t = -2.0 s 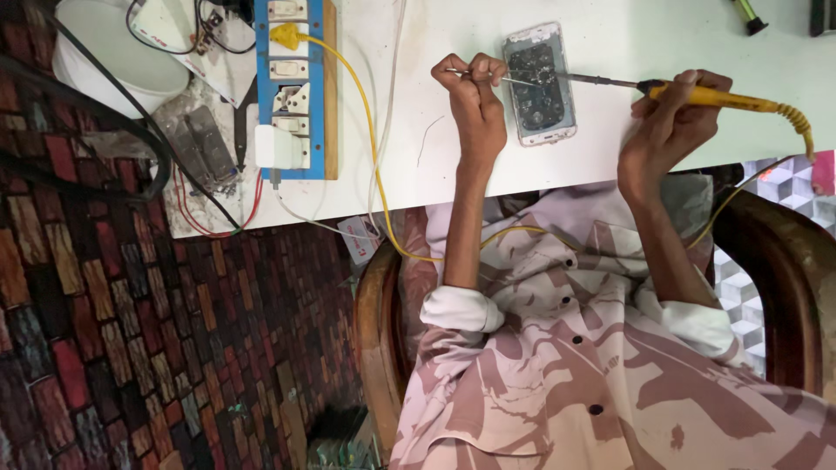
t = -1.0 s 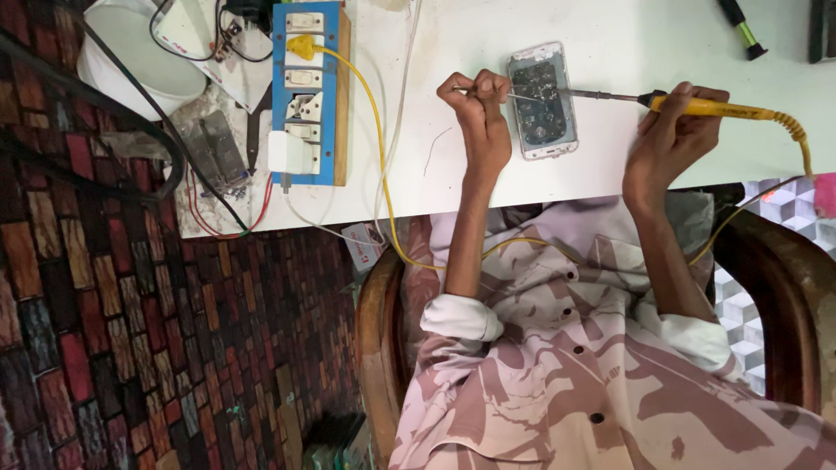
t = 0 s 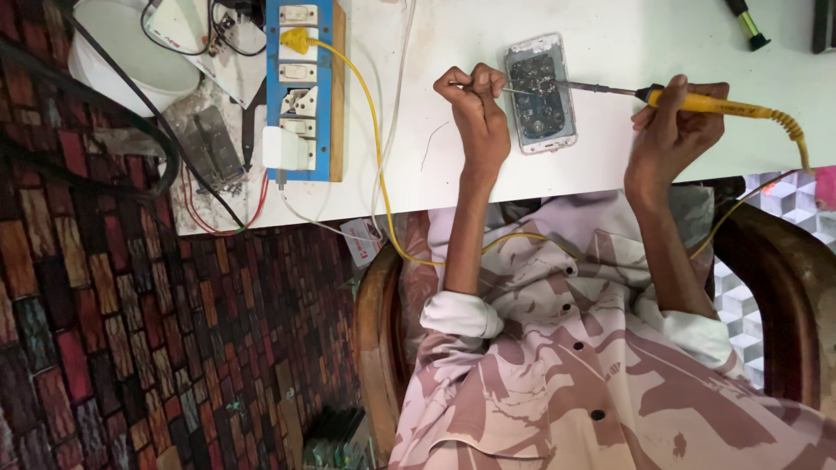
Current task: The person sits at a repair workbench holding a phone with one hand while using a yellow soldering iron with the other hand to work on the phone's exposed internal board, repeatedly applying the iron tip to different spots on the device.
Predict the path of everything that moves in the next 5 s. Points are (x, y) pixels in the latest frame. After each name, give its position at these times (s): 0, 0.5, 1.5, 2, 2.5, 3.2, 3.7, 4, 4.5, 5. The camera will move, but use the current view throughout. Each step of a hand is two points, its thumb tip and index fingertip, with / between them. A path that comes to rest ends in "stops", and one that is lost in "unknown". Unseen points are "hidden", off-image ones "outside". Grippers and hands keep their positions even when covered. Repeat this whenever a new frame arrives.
yellow soldering iron: (666, 98) (673, 98) (672, 108) (658, 116) (663, 107) (668, 104) (662, 115) (665, 116) (674, 110) (669, 106)
right hand: (680, 78)/(674, 99) (697, 81)/(681, 95) (690, 87)/(682, 102) (662, 96)/(663, 111) (679, 86)/(670, 106) (688, 82)/(679, 98) (675, 95)/(672, 109) (683, 96)/(678, 107) (694, 93)/(690, 103) (687, 87)/(683, 98)

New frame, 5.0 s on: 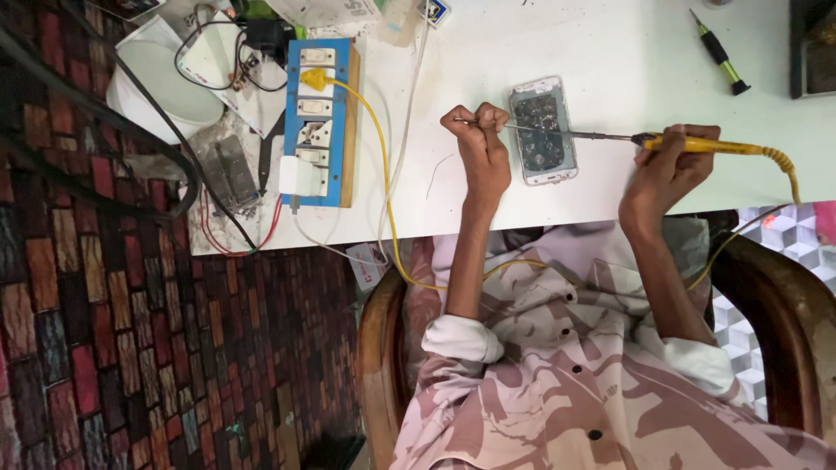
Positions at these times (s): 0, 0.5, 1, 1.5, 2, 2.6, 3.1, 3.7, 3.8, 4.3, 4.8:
right hand: (678, 126)/(675, 136) (685, 124)/(672, 137) (682, 125)/(673, 138) (693, 133)/(685, 142) (689, 123)/(677, 129) (693, 125)/(676, 136) (685, 133)/(670, 144) (693, 126)/(675, 137) (693, 126)/(676, 136) (694, 120)/(676, 134) (694, 130)/(681, 138)

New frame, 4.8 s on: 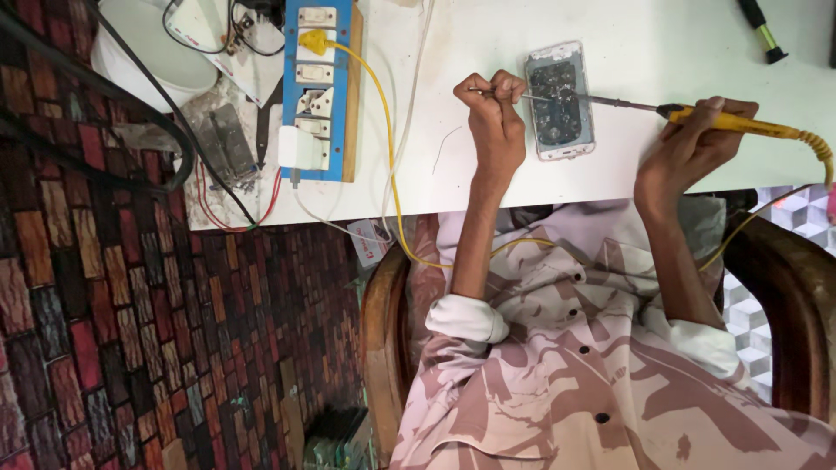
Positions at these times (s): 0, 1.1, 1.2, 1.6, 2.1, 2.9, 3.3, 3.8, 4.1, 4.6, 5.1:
yellow soldering iron: (687, 116) (690, 124) (681, 125) (674, 133) (696, 120) (702, 120) (701, 127) (701, 121) (703, 119) (699, 119) (694, 117)
right hand: (717, 102)/(702, 112) (699, 104)/(702, 118) (691, 104)/(692, 119) (676, 114)/(682, 122) (721, 105)/(710, 119) (718, 113)/(713, 120) (731, 119)/(713, 123) (731, 108)/(707, 121) (734, 106)/(710, 120) (730, 104)/(706, 120) (725, 97)/(707, 110)

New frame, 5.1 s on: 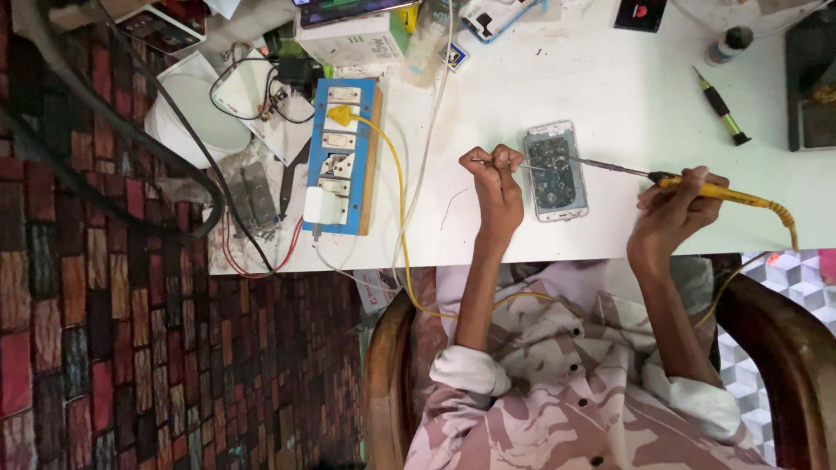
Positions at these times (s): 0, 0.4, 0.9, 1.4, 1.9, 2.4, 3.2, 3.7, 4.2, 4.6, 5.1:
yellow soldering iron: (678, 184) (677, 180) (695, 169) (698, 178) (676, 187) (673, 187) (678, 182) (746, 175) (806, 81) outside outside
right hand: (704, 168)/(689, 178) (704, 160)/(684, 177) (713, 153)/(704, 159) (729, 157)/(717, 171) (692, 167)/(688, 182) (687, 168)/(680, 182) (687, 160)/(684, 175) (780, 156)/(765, 170) outside outside outside

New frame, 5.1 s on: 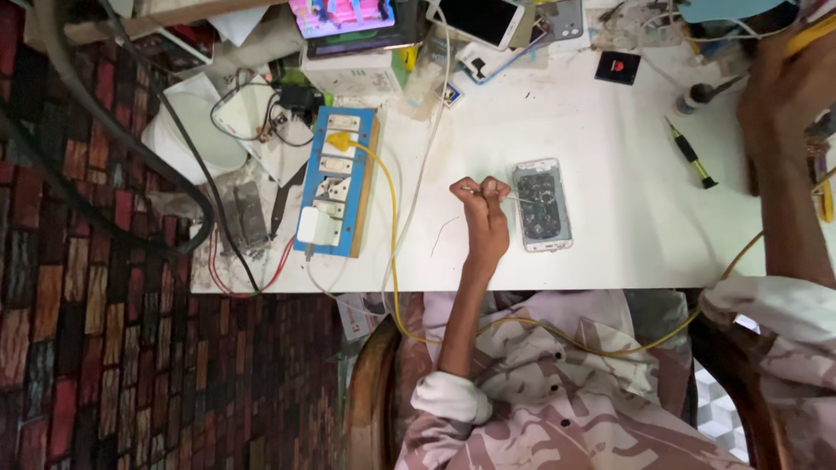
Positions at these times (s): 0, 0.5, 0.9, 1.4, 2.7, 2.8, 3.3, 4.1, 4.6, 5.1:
yellow soldering iron: (797, 44) (754, 124) (722, 185) (681, 206) (659, 211) (657, 210) stops
right hand: (776, 22)/(797, 11) (788, 89)/(799, 82) (724, 191)/(725, 190) (708, 187)/(686, 211) (676, 191)/(658, 203) (674, 192)/(656, 206) (662, 192)/(646, 207) stops

